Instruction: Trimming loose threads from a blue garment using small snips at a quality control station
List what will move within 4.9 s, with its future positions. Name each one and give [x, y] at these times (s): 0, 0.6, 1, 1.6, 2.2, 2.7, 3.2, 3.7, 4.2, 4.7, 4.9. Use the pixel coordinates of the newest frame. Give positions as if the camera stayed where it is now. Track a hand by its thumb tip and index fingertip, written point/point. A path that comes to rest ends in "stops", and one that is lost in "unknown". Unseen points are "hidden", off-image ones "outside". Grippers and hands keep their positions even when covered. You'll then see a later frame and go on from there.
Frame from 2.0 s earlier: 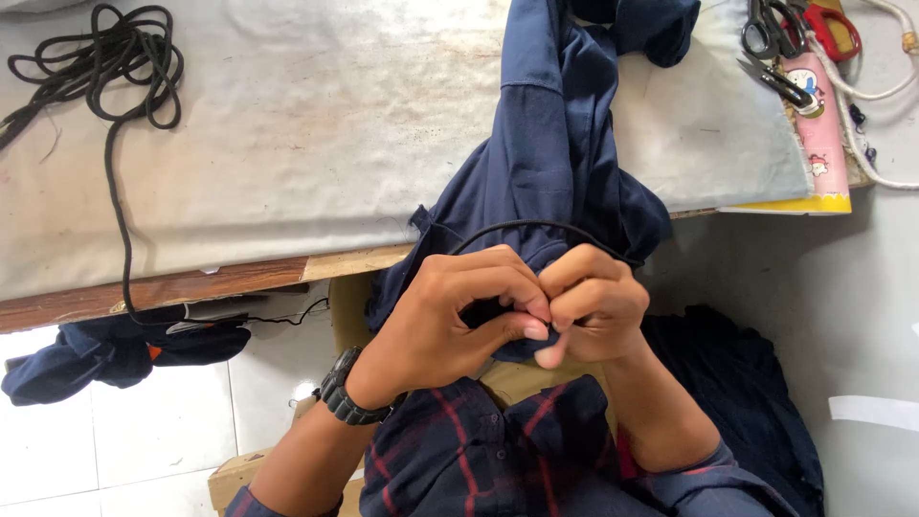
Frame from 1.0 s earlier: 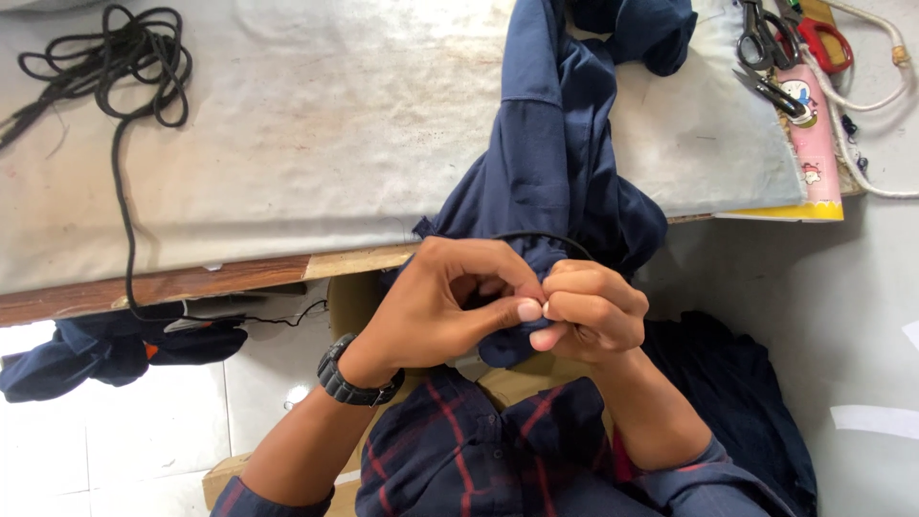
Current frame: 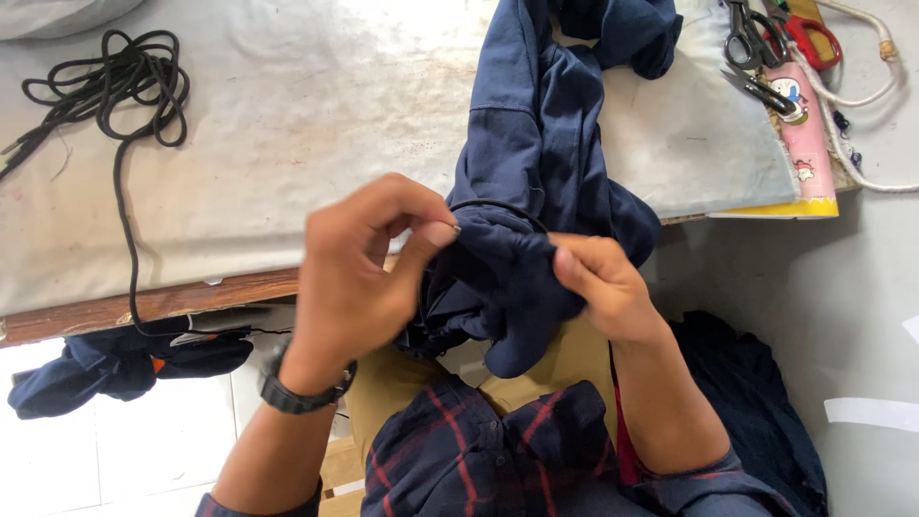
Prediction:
black drawstring cord: [510, 208] [506, 217] [508, 220] [500, 222] [496, 225] [497, 224] [499, 225] [484, 227] [486, 230] [477, 233] [477, 234]
left hand: [446, 220]/[447, 231] [468, 251]/[469, 286] [477, 256]/[490, 277] [486, 254]/[484, 289] [497, 250]/[493, 268] [518, 262]/[512, 272] [508, 255]/[515, 271] [494, 274]/[500, 271] [493, 288]/[496, 296] stops
right hand: [557, 254]/[554, 292] [484, 270]/[497, 266] [497, 266]/[508, 294] [498, 271]/[502, 270] [502, 278]/[507, 261] [496, 288]/[523, 277] [518, 264]/[528, 275] [525, 257]/[503, 252] [499, 262]/[506, 278] [476, 273]/[498, 296] [479, 256]/[495, 288]

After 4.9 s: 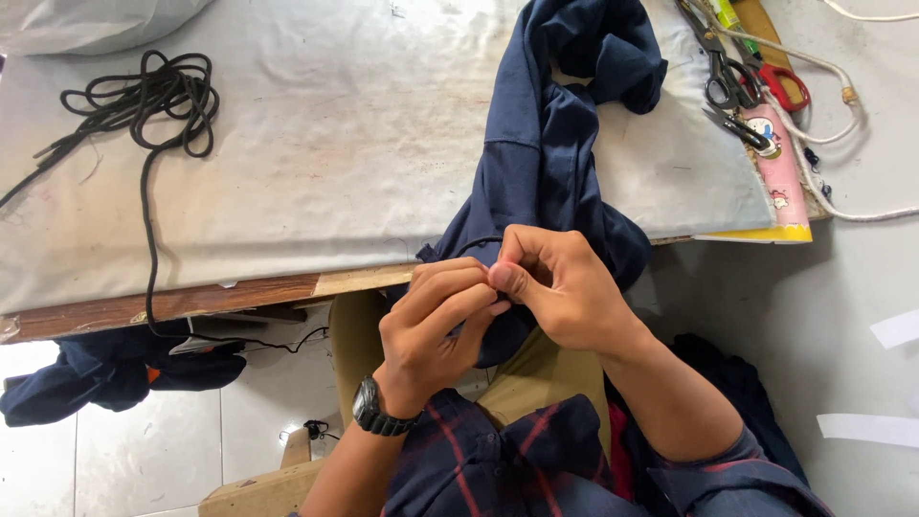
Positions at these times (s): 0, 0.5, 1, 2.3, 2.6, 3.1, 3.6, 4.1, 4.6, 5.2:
navy blue hooded garment: [540, 198] [541, 200] [542, 187] [563, 243] [569, 205] [562, 267] [549, 199] [557, 269] [559, 250] [529, 289]
black drawstring cord: [485, 240] [479, 242] [488, 239] [526, 201] [448, 198] [476, 206] [544, 137] [562, 120] [567, 152] [561, 255]
left hand: [504, 286]/[499, 300] [485, 276]/[495, 286] [514, 291]/[492, 284] [479, 267]/[497, 292] [465, 265]/[482, 298] [477, 303]/[473, 330] [447, 244]/[443, 230] [520, 363]/[509, 339] [390, 376]/[376, 351] [377, 408]/[339, 405]
right hand: [486, 260]/[500, 291] [476, 252]/[495, 285] [497, 254]/[514, 274] [544, 177]/[529, 173] [469, 277]/[460, 274] [629, 18]/[573, 43] [468, 330]/[409, 240] [543, 249]/[539, 239] [721, 202]/[713, 207] [537, 429]/[530, 404]

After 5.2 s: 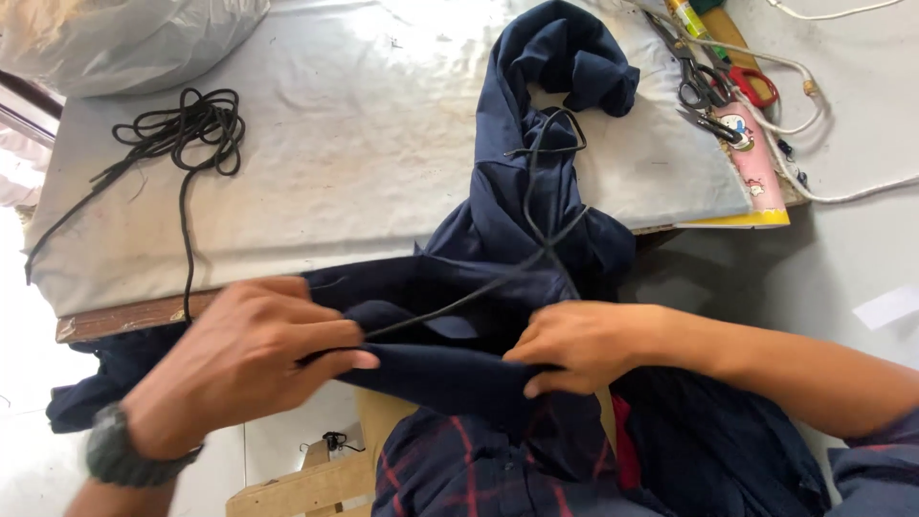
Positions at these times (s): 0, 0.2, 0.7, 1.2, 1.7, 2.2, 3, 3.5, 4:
navy blue hooded garment: [510, 266] [497, 274] [488, 272] [508, 265] [532, 259] [500, 243] [487, 198] [486, 214] [492, 205]
black drawstring cord: [538, 237] [539, 211] [562, 226] [534, 232] [622, 190] [626, 172] [624, 124] [611, 139] [611, 139]
left hand: [379, 358]/[348, 360] [308, 350]/[240, 366] [213, 318]/[207, 315] [465, 432]/[466, 319] [366, 437]/[310, 421] [263, 299]/[234, 284] [284, 272]/[266, 276] [374, 250]/[362, 227] [397, 227]/[390, 208]
right hand: [527, 395]/[521, 376] [559, 379]/[557, 337] [616, 403]/[593, 350] [574, 434]/[592, 396] [663, 308]/[696, 281] [704, 185]/[713, 190] [578, 262]/[596, 231] [587, 312]/[619, 292] [607, 232]/[606, 226]

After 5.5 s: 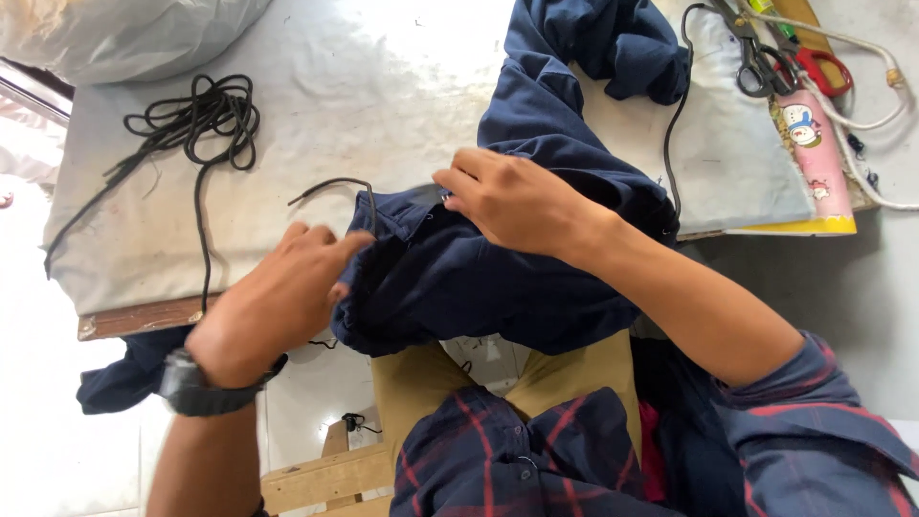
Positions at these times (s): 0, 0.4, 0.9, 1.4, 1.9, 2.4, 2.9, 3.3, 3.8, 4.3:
navy blue hooded garment: [524, 258] [521, 257] [546, 193] [544, 195] [545, 193] [522, 258] [508, 268] [543, 198] stops
small black thread snips: [435, 191] [421, 209] [414, 222] [404, 230] [416, 219] [454, 167] [457, 204] [426, 225] [435, 220] [436, 238]
left hand: [354, 285]/[370, 243] [399, 226]/[393, 228] [379, 211]/[367, 223] [389, 210]/[371, 226] [378, 197]/[361, 218] [294, 206]/[273, 237] [394, 250]/[395, 237] [367, 244]/[367, 248] [378, 245]/[379, 252] [376, 231]/[378, 241]
right hand: [445, 205]/[448, 186] [432, 208]/[432, 197] [420, 224]/[414, 217] [402, 233]/[399, 232] [419, 224]/[418, 218] [453, 174]/[450, 161] [459, 210]/[455, 195] [430, 232]/[427, 219] [440, 226]/[438, 214] [437, 244]/[434, 229]

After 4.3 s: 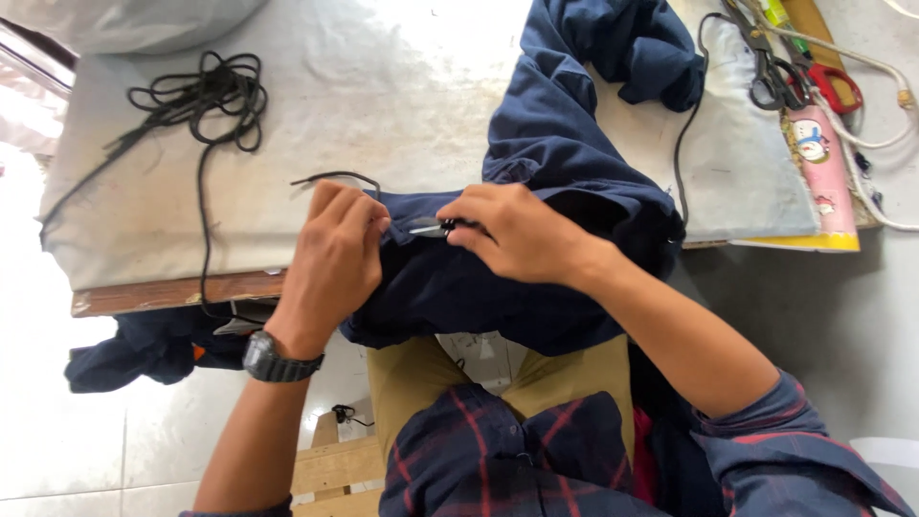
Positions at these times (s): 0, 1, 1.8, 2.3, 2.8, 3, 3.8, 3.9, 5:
navy blue hooded garment: [553, 187] [513, 239] [554, 190] [535, 210] [561, 179] [565, 179] [547, 173] [550, 165] [524, 220]
small black thread snips: [442, 227] [486, 172] [446, 223] [561, 135] [559, 211] [568, 212] [545, 202] [532, 199] [530, 192]
left hand: [381, 216]/[383, 227] [427, 236]/[434, 221] [418, 211]/[420, 221] [424, 201]/[419, 169] [524, 194]/[534, 182] [531, 182]/[526, 187] [497, 163]/[485, 176] [501, 159]/[490, 175] [485, 207]/[479, 211]
right hand: [443, 232]/[440, 217] [484, 176]/[482, 164] [445, 226]/[446, 219] [561, 147]/[554, 129] [560, 218]/[556, 199] [569, 221]/[565, 204] [545, 209]/[540, 190] [533, 204]/[528, 188] [529, 190]/[517, 175]

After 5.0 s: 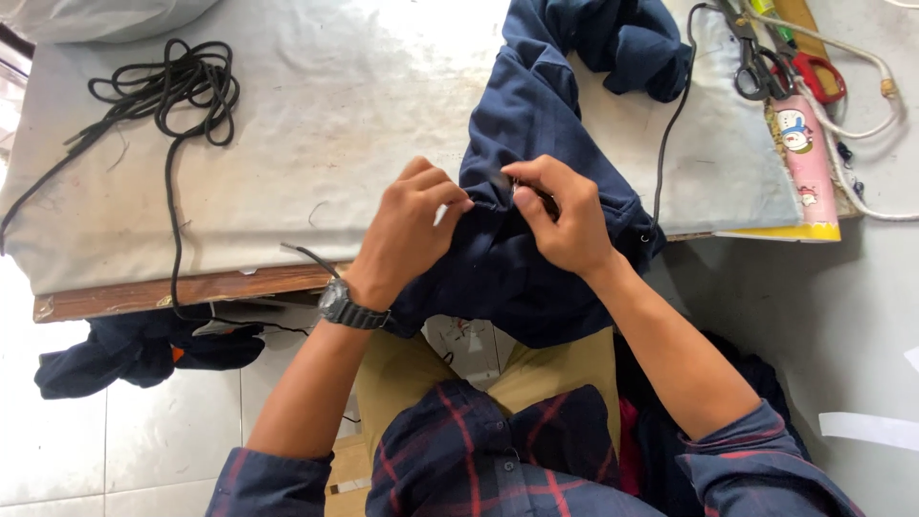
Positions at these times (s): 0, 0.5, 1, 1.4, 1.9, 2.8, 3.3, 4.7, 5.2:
navy blue hooded garment: [510, 215] [532, 173] [530, 165] [535, 168] [534, 168] [505, 231] [522, 170] [541, 191] [541, 191]
small black thread snips: [515, 187] [483, 214] [501, 203] [496, 212] [477, 214] [502, 197] [510, 212] [482, 247] [460, 243]
left hand: [469, 203]/[463, 206] [451, 193]/[444, 203] [468, 205]/[466, 209] [464, 195]/[461, 207] [469, 196]/[462, 209] [444, 225]/[441, 235] [366, 162]/[377, 175] [445, 219]/[438, 239] [443, 224]/[438, 243]
right hand: [514, 185]/[502, 169] [489, 217]/[480, 197] [505, 203]/[496, 188] [500, 215]/[491, 194] [482, 217]/[476, 203] [499, 190]/[487, 182] [504, 211]/[494, 197] [502, 235]/[475, 257] [468, 235]/[458, 257]

